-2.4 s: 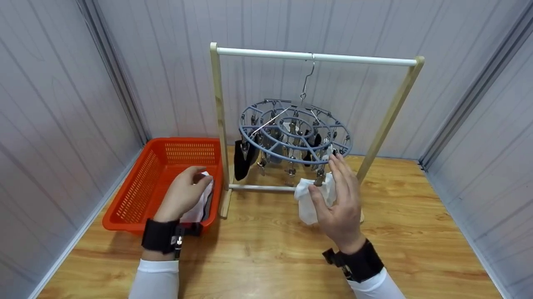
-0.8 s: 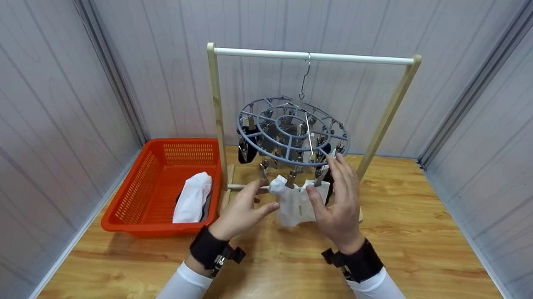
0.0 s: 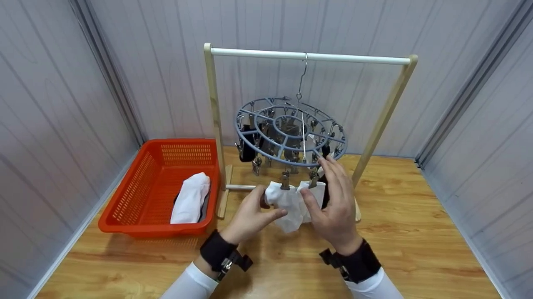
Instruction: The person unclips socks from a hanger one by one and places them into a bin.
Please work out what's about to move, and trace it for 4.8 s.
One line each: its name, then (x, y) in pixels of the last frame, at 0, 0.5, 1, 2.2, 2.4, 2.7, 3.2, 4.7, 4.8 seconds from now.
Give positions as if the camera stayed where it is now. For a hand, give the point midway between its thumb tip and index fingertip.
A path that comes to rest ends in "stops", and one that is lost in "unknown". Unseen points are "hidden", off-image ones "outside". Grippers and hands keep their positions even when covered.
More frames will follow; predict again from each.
white sock: (284, 208) (279, 212) (283, 214) (288, 215) (288, 216) (288, 217) (287, 217) stops
left hand: (277, 202) (278, 200) (283, 205) (289, 210) (289, 212) (288, 213) stops
right hand: (310, 173) (309, 175) (304, 180) (298, 177) (300, 177) stops

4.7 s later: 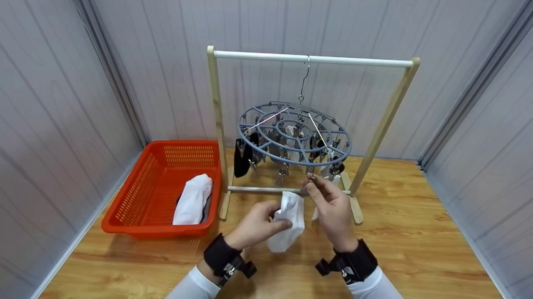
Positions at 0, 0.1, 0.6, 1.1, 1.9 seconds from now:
white sock: (287, 222) (286, 221) (281, 215) (266, 210) (234, 199)
left hand: (288, 218) (287, 217) (282, 210) (269, 204) (235, 193)
right hand: (306, 180) (305, 180) (315, 178) (334, 168) (328, 167)

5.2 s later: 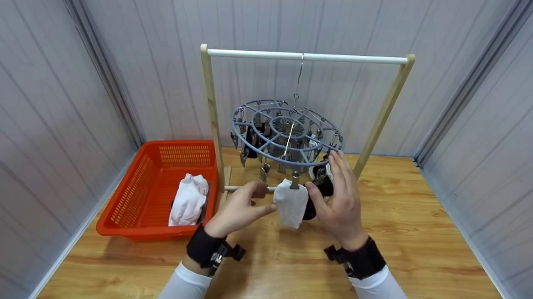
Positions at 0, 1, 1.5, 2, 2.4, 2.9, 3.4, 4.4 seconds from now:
white sock: (291, 203) (282, 209) (283, 218) (284, 221) (285, 222) (285, 221) (286, 222) (287, 226)
left hand: (270, 195) (280, 205) (282, 213) (284, 217) (286, 221) (286, 221) (287, 223) (286, 226)
right hand: (318, 168) (313, 172) (311, 173) (302, 181) (294, 181) (294, 180) (297, 179) (300, 179)

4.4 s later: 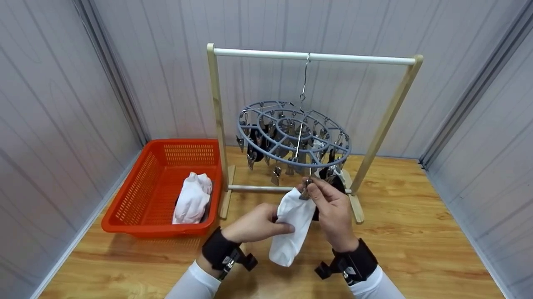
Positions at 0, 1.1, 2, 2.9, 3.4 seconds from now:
white sock: (291, 227) (284, 233) (278, 230) (264, 218) (232, 199)
left hand: (290, 227) (285, 228) (280, 223) (266, 209) (234, 184)
right hand: (305, 180) (308, 180) (310, 179) (325, 168) (322, 168)

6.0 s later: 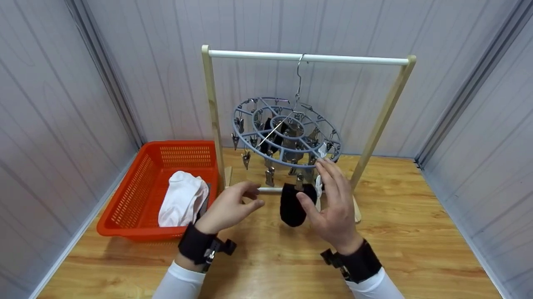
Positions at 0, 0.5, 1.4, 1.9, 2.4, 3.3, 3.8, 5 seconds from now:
black sock: (294, 205) (294, 205) (284, 212) (285, 216) (286, 219) (287, 223) stops
left hand: (260, 192) (275, 195) (282, 204) (285, 210) (289, 214) (292, 215) (291, 217) (291, 223)
right hand: (307, 176) (316, 171) (311, 173) (306, 176) (298, 183) (300, 179) (296, 185) (300, 183)

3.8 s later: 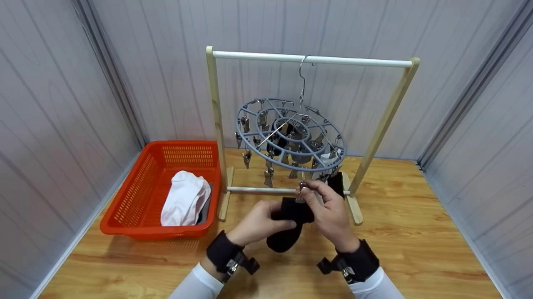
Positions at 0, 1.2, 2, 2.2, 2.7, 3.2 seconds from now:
black sock: (288, 224) (289, 226) (282, 230) (280, 227) (269, 216) (247, 199)
left hand: (293, 218) (293, 223) (285, 225) (283, 223) (273, 209) (250, 188)
right hand: (298, 186) (302, 184) (304, 185) (304, 184) (309, 181) (323, 174)

